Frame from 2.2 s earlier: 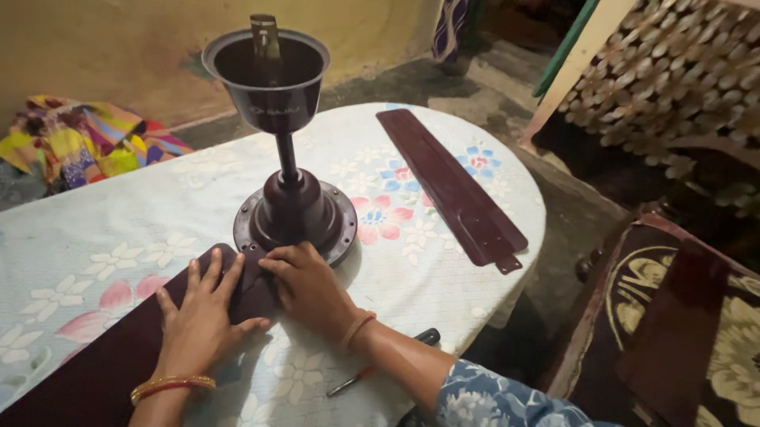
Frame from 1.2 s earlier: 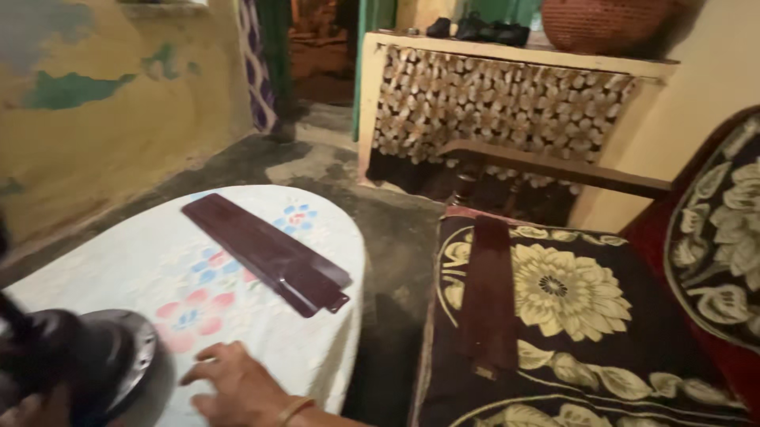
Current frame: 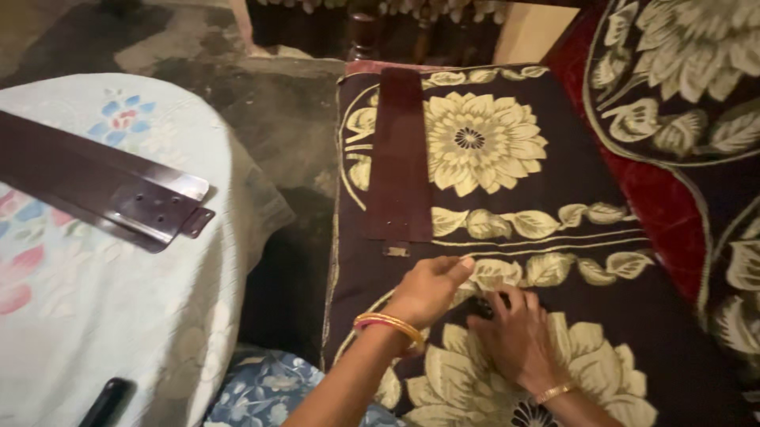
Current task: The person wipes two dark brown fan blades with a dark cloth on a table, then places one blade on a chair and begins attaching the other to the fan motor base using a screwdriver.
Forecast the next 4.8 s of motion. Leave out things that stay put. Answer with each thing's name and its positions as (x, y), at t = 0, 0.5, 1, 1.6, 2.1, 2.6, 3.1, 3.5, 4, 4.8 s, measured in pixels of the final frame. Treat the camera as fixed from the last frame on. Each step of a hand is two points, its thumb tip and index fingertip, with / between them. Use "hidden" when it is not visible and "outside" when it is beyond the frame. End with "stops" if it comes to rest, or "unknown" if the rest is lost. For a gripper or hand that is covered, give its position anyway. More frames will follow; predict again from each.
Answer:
dark brown fan blade: (77, 176) (77, 176) (77, 176) (77, 176) (78, 207) outside outside outside outside outside
bunch of small black screws: (482, 307) (489, 308) (447, 245) hidden hidden (104, 179) (120, 178) (132, 176) (143, 203) (143, 203)
left hand: (470, 261)/(457, 264) (463, 270)/(451, 266) (420, 239)/(421, 246) (253, 201)/(246, 197) (97, 242)/(78, 256) outside (131, 230)/(90, 217) (68, 276)/(41, 259) outside outside
right hand: (479, 323)/(486, 294) (483, 312)/(479, 299) (433, 251)/(430, 246) (283, 208)/(275, 209) (184, 190)/(191, 190) (125, 182)/(112, 184) (111, 169)/(98, 163) (133, 163)/(139, 159) outside outside

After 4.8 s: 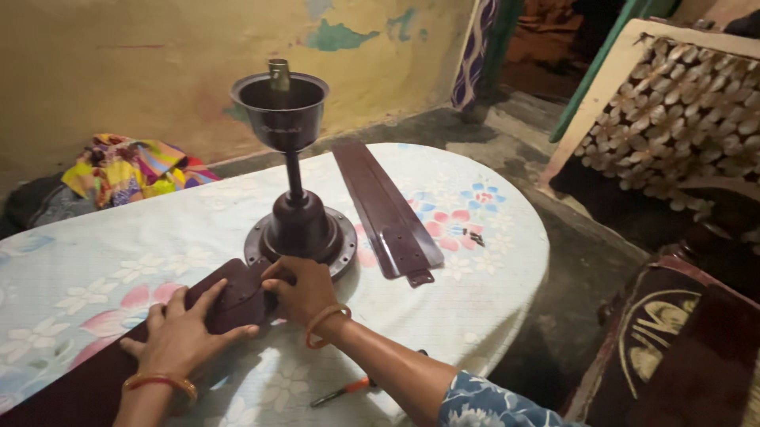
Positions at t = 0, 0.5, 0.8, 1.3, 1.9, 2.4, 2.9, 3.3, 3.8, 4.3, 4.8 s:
dark brown fan blade: (113, 368) (153, 343) (125, 356) (73, 402) (56, 419) (132, 382) (87, 392) (84, 399) (65, 414) (101, 392) (124, 380)
fan motor with downrod and canopy: (298, 211) (298, 211) (298, 211) (296, 220) (302, 225) (302, 221) (292, 222) (301, 222) (273, 231) (278, 217) (271, 222)
left hand: (257, 334)/(221, 287) (267, 327)/(224, 281) (260, 328)/(219, 284) (242, 341)/(201, 286) (239, 345)/(192, 296) (231, 341)/(192, 297) (244, 351)/(209, 280) (239, 362)/(210, 287) (242, 361)/(217, 290) (222, 379)/(186, 303) (220, 381)/(178, 307)
right hand: (267, 284)/(268, 276) (277, 280)/(277, 274) (280, 261)/(278, 254) (275, 260)/(272, 253) (294, 259)/(297, 251) (278, 237)/(327, 211) (278, 205)/(294, 201) (294, 198)/(295, 201) (258, 155)/(258, 161) (300, 209)/(333, 195) (321, 251)/(333, 272)

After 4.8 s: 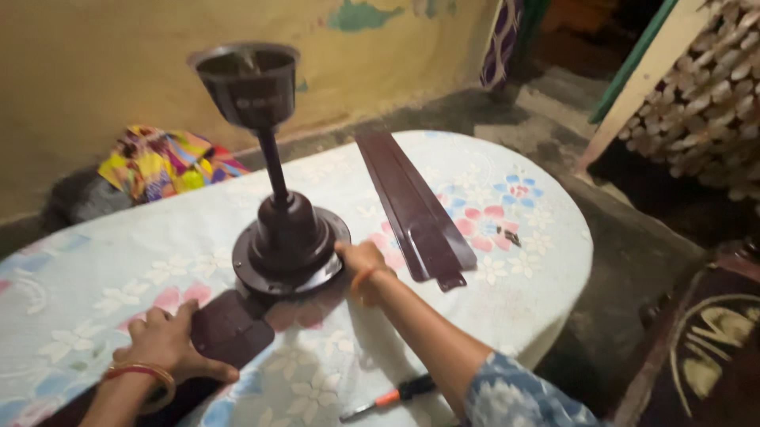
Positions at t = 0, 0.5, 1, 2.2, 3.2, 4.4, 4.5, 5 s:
dark brown fan blade: (137, 380) (193, 338) (171, 384) (165, 360) (119, 371) outside outside (122, 402)
left hand: (234, 382)/(191, 304) (202, 369)/(181, 291) (204, 365)/(179, 331) (226, 325)/(200, 294) (245, 361)/(234, 274) (273, 348)/(246, 266) (277, 349)/(247, 267) (282, 342)/(243, 279)
right hand: (338, 246)/(350, 268) (314, 267)/(329, 282) (265, 338)/(273, 324) (308, 272)/(295, 269) (289, 269)/(286, 258) (270, 282)/(264, 278) (270, 282)/(263, 279) (261, 287)/(260, 281)

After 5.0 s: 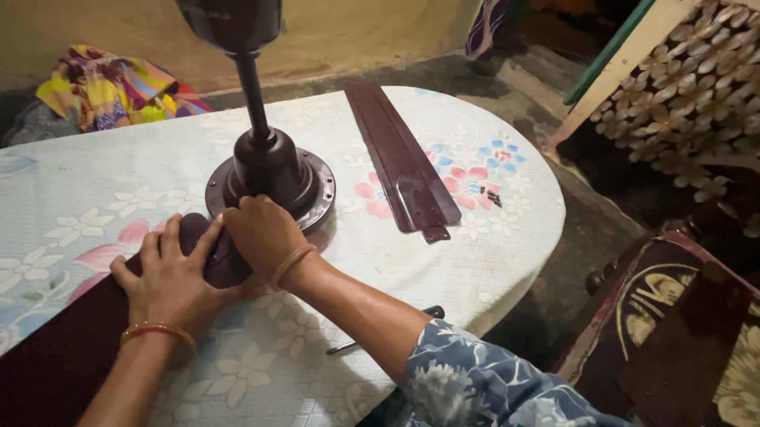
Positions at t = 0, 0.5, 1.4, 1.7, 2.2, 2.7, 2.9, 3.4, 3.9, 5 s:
dark brown fan blade: (83, 344) (35, 357) (55, 351) (65, 350) (30, 364) (61, 343) (43, 358) (22, 354) (41, 353) outside
black and orange screwdriver: (382, 332) (382, 332) (382, 332) (382, 332) (382, 332) (382, 332) (382, 332) (351, 313) (323, 295) (257, 213)
left hand: (262, 289)/(219, 222) (259, 291)/(214, 217) (241, 279)/(204, 226) (242, 281)/(204, 226) (240, 276)/(205, 226) (240, 278)/(208, 229) (237, 280)/(210, 221) (231, 281)/(190, 219) (239, 286)/(194, 221) (250, 278)/(206, 222)
right hand: (240, 231)/(238, 225) (220, 221)/(238, 220) (216, 236)/(218, 234) (230, 264)/(225, 240) (221, 230)/(222, 228) (233, 260)/(231, 230) (232, 256)/(228, 230) (322, 318)/(322, 310) (295, 258)/(292, 257) (295, 201)/(273, 191)

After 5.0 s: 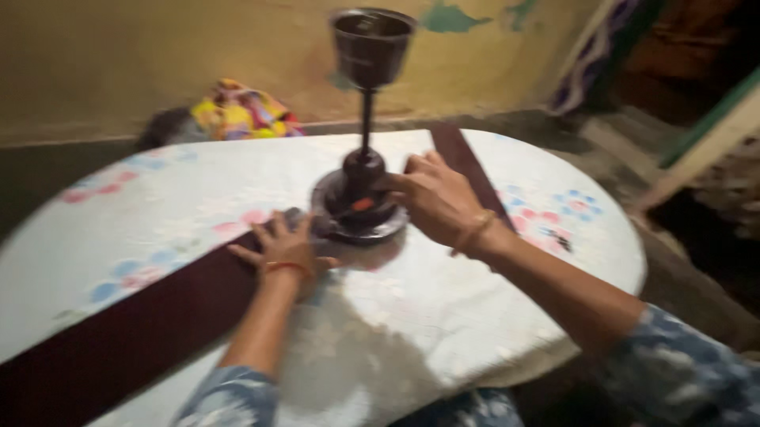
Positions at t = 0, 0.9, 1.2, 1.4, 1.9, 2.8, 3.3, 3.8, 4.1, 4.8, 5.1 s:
dark brown fan blade: (142, 326) (170, 303) (198, 283) (204, 281) (189, 289) (169, 304) (159, 304) (153, 313) (148, 307) (178, 281) (172, 287)
black and orange screwdriver: (374, 199) (365, 166) (338, 145) (335, 146) (313, 146) (376, 186) (373, 183) (358, 191) (330, 161) (268, 108) (268, 116)
left hand: (335, 266)/(308, 213) (325, 267)/(304, 215) (325, 269)/(303, 215) (325, 268)/(303, 215) (325, 270)/(303, 215) (325, 270)/(303, 218) (323, 270)/(303, 216) (324, 271)/(302, 218) (322, 270)/(301, 215) (313, 270)/(291, 215) (315, 270)/(293, 216)
right hand: (393, 200)/(376, 190) (386, 193)/(364, 190) (378, 192)/(357, 187) (379, 191)/(353, 186) (363, 194)/(342, 188) (340, 192)/(329, 179) (326, 181)/(324, 175) (317, 184)/(313, 174) (304, 177)/(301, 159) (303, 171)/(297, 163) (304, 171)/(299, 165)

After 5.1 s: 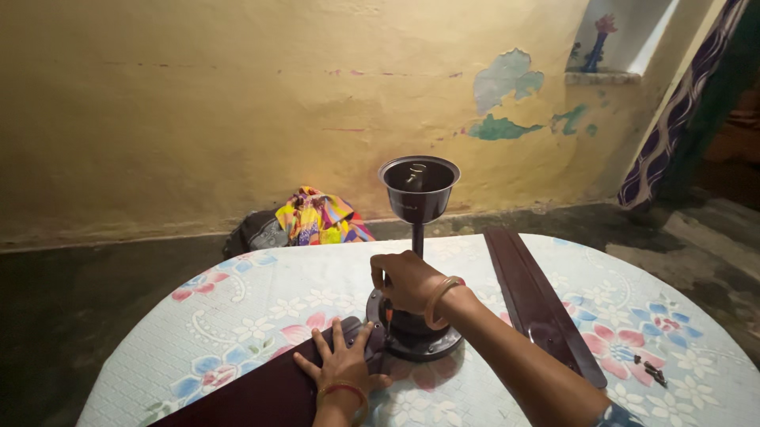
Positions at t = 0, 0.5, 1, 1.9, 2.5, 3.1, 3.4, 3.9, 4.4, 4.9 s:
dark brown fan blade: (261, 391) (250, 400) (249, 401) (249, 412) (268, 396) (291, 382) (268, 386) (266, 394) (285, 383) (285, 380)
black and orange screwdriver: (388, 308) (389, 309) (388, 309) (391, 309) (387, 301) (393, 296) (385, 297) (386, 294) (380, 297) (377, 298)
left hand: (388, 385)/(369, 326) (390, 384)/(370, 325) (389, 386)/(368, 326) (390, 383)/(372, 326) (393, 382)/(373, 327) (394, 381)/(376, 327) (390, 377)/(374, 322) (386, 367)/(371, 325) (376, 367)/(366, 340) (375, 363)/(367, 336)
right hand: (384, 288)/(380, 283) (379, 290)/(384, 282) (374, 288)/(391, 274) (376, 290)/(395, 271) (366, 283)/(379, 268) (376, 286)/(389, 271) (373, 286)/(382, 264) (378, 285)/(385, 270) (369, 288)/(382, 266) (376, 293)/(372, 274)

